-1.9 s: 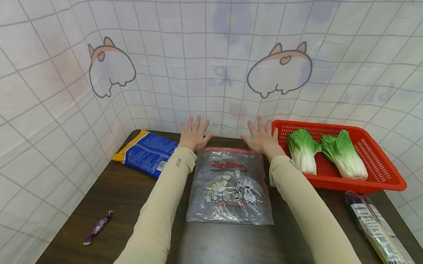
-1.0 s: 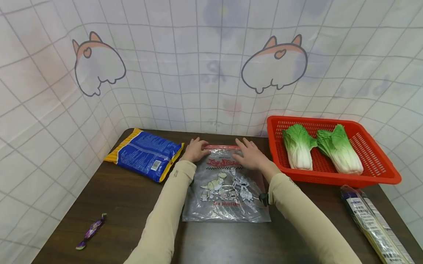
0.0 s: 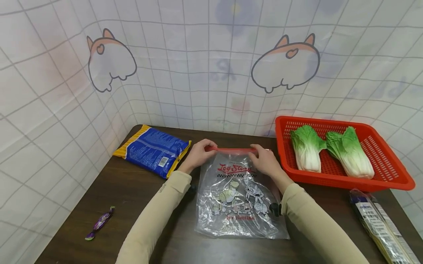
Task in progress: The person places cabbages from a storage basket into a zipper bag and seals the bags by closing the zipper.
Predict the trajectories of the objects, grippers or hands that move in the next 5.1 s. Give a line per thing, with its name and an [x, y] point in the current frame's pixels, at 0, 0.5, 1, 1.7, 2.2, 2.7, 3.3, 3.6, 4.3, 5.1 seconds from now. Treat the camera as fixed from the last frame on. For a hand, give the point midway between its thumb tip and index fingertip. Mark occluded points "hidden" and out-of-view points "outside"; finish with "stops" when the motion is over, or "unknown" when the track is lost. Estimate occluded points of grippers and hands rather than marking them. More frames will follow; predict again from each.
clear zipper bag with red zip: [238, 192] [244, 196] [244, 199] [236, 163] [236, 141] [235, 151] [235, 152] [237, 151] [234, 150] [233, 145]
left hand: [216, 149] [218, 149] [217, 158] [219, 131] [229, 142] [231, 158] [227, 135] [233, 140] [222, 131] [219, 135]
right hand: [248, 149] [249, 149] [243, 152] [240, 144] [240, 158] [241, 175] [244, 180] [245, 171] [247, 175] [246, 167]

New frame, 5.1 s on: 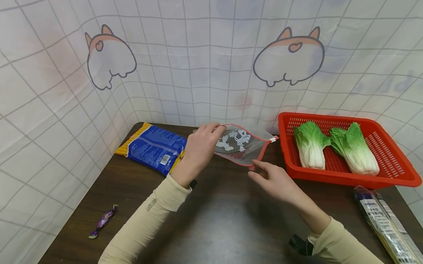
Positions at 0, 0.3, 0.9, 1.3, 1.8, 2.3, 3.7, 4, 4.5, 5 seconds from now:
green and white cabbage: [311, 145] [311, 145] [311, 145] [311, 145] [311, 145] [311, 145] [313, 146] [314, 147] [315, 146] [323, 133]
left hand: [221, 133] [222, 141] [224, 152] stops
right hand: [248, 166] [251, 165] [255, 168] [292, 131] [315, 121] [319, 125] [311, 144] [312, 145] [312, 143] [318, 133]

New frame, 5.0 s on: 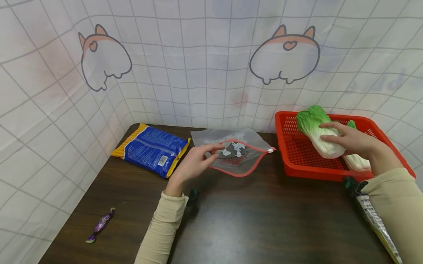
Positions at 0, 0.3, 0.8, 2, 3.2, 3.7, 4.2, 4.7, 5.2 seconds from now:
green and white cabbage: [320, 132] [313, 127] [290, 134] [249, 166] [246, 157] [239, 161] [243, 145] [239, 139] [228, 152]
left hand: [221, 151] [221, 150] [221, 150] [218, 145] [223, 147] [223, 147] [230, 150] [232, 149] [216, 138]
right hand: [315, 132] [307, 131] [289, 141] [257, 175] [242, 161] [238, 161] [236, 154] [234, 149] [247, 152]

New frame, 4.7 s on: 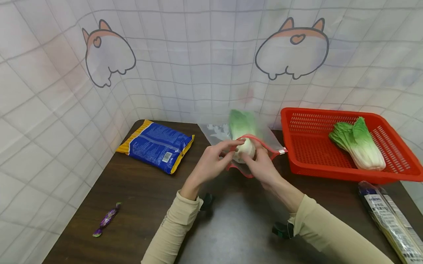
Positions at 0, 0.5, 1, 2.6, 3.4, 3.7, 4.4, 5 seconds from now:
clear zipper bag with red zip: [239, 141] [230, 151] [231, 151] [245, 138] [244, 145] [244, 134] [249, 151] [247, 152]
green and white cabbage: [244, 136] [232, 150] [233, 151] [239, 141] [232, 155] [227, 143] [237, 165] [236, 168]
left hand: [236, 147] [220, 136] [221, 136] [214, 171] [201, 123] [204, 114] [219, 132] [226, 127]
right hand: [238, 147] [252, 150] [255, 161] [268, 98] [282, 106] unknown

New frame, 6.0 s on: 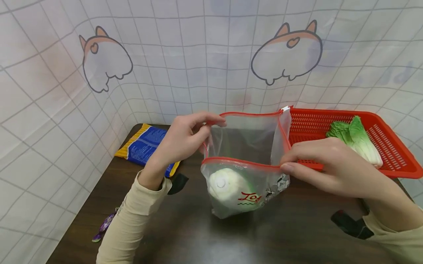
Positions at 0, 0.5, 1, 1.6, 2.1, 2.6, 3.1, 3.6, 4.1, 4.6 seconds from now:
clear zipper bag with red zip: [246, 163] [246, 134] [245, 145] [245, 146] [242, 145] [243, 146] [243, 146] [243, 149] stops
green and white cabbage: [231, 187] [226, 127] [229, 146] stops
left hand: [215, 123] [223, 137] [233, 141] [232, 143] [234, 150] [230, 146] [228, 142] [231, 144] stops
right hand: [277, 170] [261, 153] [258, 153] [260, 155] [253, 151] [258, 156] [260, 160] [259, 171] [293, 145] [307, 138]

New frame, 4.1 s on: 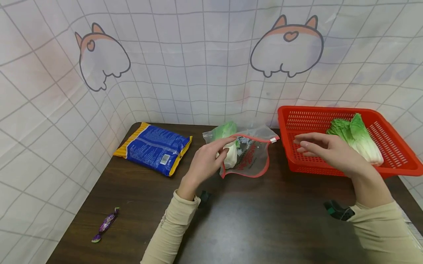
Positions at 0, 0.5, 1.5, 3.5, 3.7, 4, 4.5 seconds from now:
green and white cabbage with spread leaves: [358, 139] [358, 139] [358, 139] [350, 140] [352, 138] [353, 135] [357, 129]
right hand: [294, 143] [307, 136] [364, 113] [342, 140] unknown

